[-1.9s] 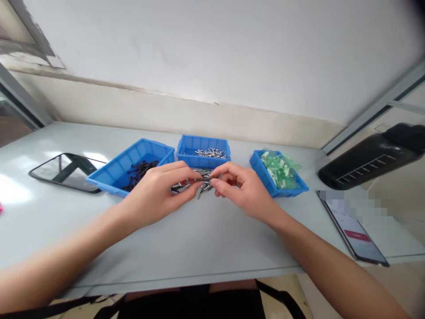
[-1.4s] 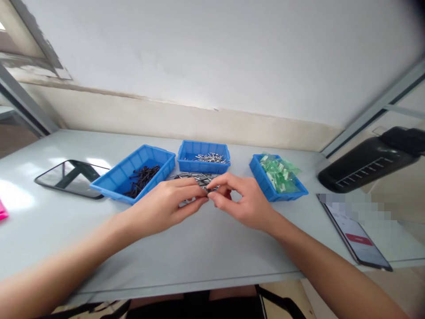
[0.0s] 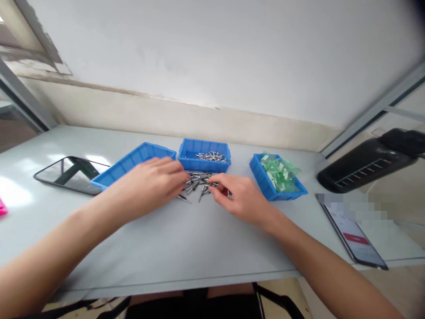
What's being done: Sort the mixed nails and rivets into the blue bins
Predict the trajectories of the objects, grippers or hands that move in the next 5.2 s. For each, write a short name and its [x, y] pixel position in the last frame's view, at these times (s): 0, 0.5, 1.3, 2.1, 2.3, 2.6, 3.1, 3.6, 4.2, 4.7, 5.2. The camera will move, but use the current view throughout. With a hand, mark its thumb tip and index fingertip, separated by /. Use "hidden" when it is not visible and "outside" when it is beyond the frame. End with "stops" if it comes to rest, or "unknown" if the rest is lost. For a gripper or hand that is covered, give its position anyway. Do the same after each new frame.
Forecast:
silver rivet: [184, 198] [186, 197] [203, 184] [206, 189] [204, 189] [204, 183] [203, 196] [206, 183] [206, 189] [206, 193] [207, 193]
left hand: [184, 184]/[185, 186] [179, 193]/[179, 200] [195, 188]/[196, 183] [200, 195]/[203, 192] [198, 194]/[199, 192] [194, 188]/[193, 188] [197, 198]/[191, 204] [196, 188]/[197, 188] [199, 193]/[203, 191] [197, 198]/[201, 197] [200, 199]/[202, 197]
right hand: [213, 189]/[207, 185] [212, 191]/[208, 192] [212, 188]/[210, 190] [210, 192]/[209, 195] [209, 194]/[209, 196] [214, 186]/[211, 185] [209, 198]/[206, 198] [216, 186]/[213, 188] [211, 192]/[209, 193] [208, 197]/[210, 200] [210, 194]/[210, 197]

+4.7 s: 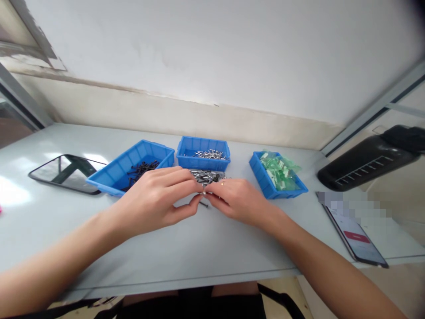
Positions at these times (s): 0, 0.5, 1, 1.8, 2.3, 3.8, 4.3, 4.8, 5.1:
silver rivet: [204, 192] [205, 192] [203, 187] [201, 196] [200, 195] [201, 196] [205, 184] [205, 182] [204, 175]
left hand: [195, 198]/[199, 196] [198, 198]/[200, 196] [195, 191]/[194, 192] [196, 196]/[196, 201] [196, 196]/[195, 201] [197, 196]/[192, 203] [196, 188]/[198, 189] [196, 185]/[199, 184] [194, 179]/[195, 178]
right hand: [207, 196]/[209, 199] [209, 193]/[209, 196] [212, 189]/[210, 191] [207, 200]/[204, 200] [206, 200]/[203, 200] [207, 200]/[205, 200] [214, 187]/[210, 186] [212, 188]/[208, 188] [215, 182]/[211, 181]

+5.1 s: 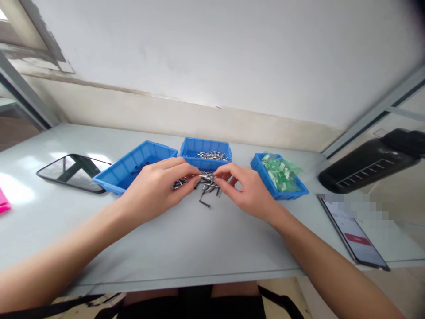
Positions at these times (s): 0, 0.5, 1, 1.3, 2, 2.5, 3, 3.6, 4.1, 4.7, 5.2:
silver rivet: [207, 175] [216, 164] [223, 159] hidden hidden hidden hidden hidden hidden hidden hidden
black screw: [205, 204] [205, 204] [205, 204] [204, 205] [206, 190] [209, 184] [209, 186] [207, 190] [208, 193] [208, 186] [208, 191]
left hand: [197, 179]/[198, 178] [196, 178]/[199, 166] [201, 204]/[208, 197] [201, 202]/[199, 206] [202, 194]/[201, 194] [202, 191]/[204, 189] [203, 190]/[205, 188] [202, 193]/[205, 191] [203, 196]/[203, 198] [201, 188]/[204, 188] [203, 195]/[207, 192]
right hand: [217, 182]/[214, 181] [223, 173]/[219, 175] [231, 165]/[224, 159] [214, 189]/[207, 188] [212, 194]/[208, 191] [214, 189]/[210, 186] [213, 190]/[211, 191] [212, 195]/[212, 197] [211, 196]/[207, 194] [215, 190]/[211, 188] [210, 197]/[211, 200]

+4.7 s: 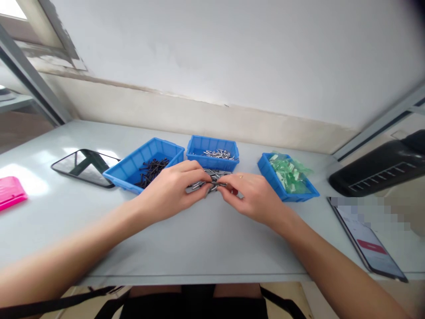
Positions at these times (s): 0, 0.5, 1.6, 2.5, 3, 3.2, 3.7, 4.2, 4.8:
black screw: [216, 183] [216, 189] [214, 193] [217, 180] [217, 180] [216, 181] [217, 181] [216, 180] [215, 185]
left hand: [208, 186]/[211, 185] [209, 192]/[214, 190] [209, 196]/[210, 200] [208, 184]/[212, 183] [208, 186]/[212, 184] [208, 185]/[211, 184] [207, 184]/[210, 182] [209, 186]/[211, 185] [208, 189]/[210, 189]
right hand: [222, 188]/[218, 185] [217, 195]/[217, 198] [218, 198]/[215, 197] [222, 189]/[216, 183] [222, 186]/[219, 184] [220, 187]/[219, 184] [221, 187]/[217, 184] [222, 188]/[219, 184] [222, 191]/[218, 187]

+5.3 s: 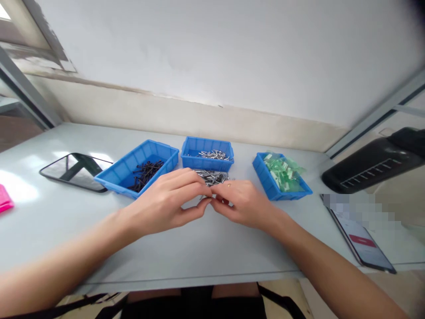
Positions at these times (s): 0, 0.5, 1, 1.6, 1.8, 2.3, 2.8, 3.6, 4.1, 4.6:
black screw: [212, 196] [174, 151] hidden hidden hidden hidden hidden hidden hidden hidden
silver rivet: hidden hidden hidden hidden hidden hidden [207, 183] [206, 181] [210, 191] [207, 187]
left hand: [205, 201]/[209, 200] [172, 154]/[173, 153] [166, 158]/[166, 153] [189, 188]/[184, 192] [190, 189]/[185, 192] [191, 186]/[188, 188] [199, 187]/[199, 186] [200, 185]/[200, 185] [205, 197]/[210, 192] [201, 192]/[203, 190]
right hand: [211, 198]/[210, 201] [214, 191]/[209, 185] [217, 192]/[212, 189] [216, 194]/[210, 189] [215, 194]/[210, 189] [213, 194]/[208, 189] [215, 184]/[212, 186] [215, 187]/[212, 188] [210, 195]/[213, 198] [212, 190]/[212, 193]

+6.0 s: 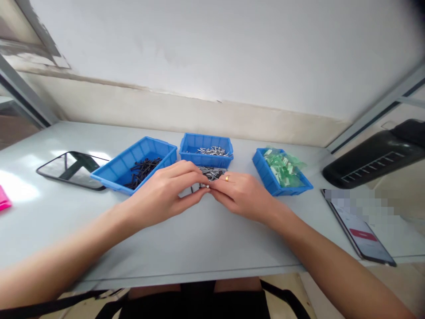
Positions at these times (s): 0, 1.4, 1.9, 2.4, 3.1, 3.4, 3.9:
silver rivet: [208, 186] [207, 181] [208, 190] [208, 189] [207, 192] [207, 195] [209, 180]
left hand: [202, 192]/[209, 187] [200, 184]/[203, 182] [205, 195]/[209, 190] [204, 194]/[210, 189] [205, 195]/[207, 193] [205, 196]/[207, 196] [202, 185]/[204, 183]
right hand: [212, 190]/[213, 194] [213, 186]/[212, 187] [210, 192]/[213, 197] [212, 190]/[212, 193] [214, 198]/[212, 197] [214, 198]/[212, 199] [220, 182]/[216, 183]

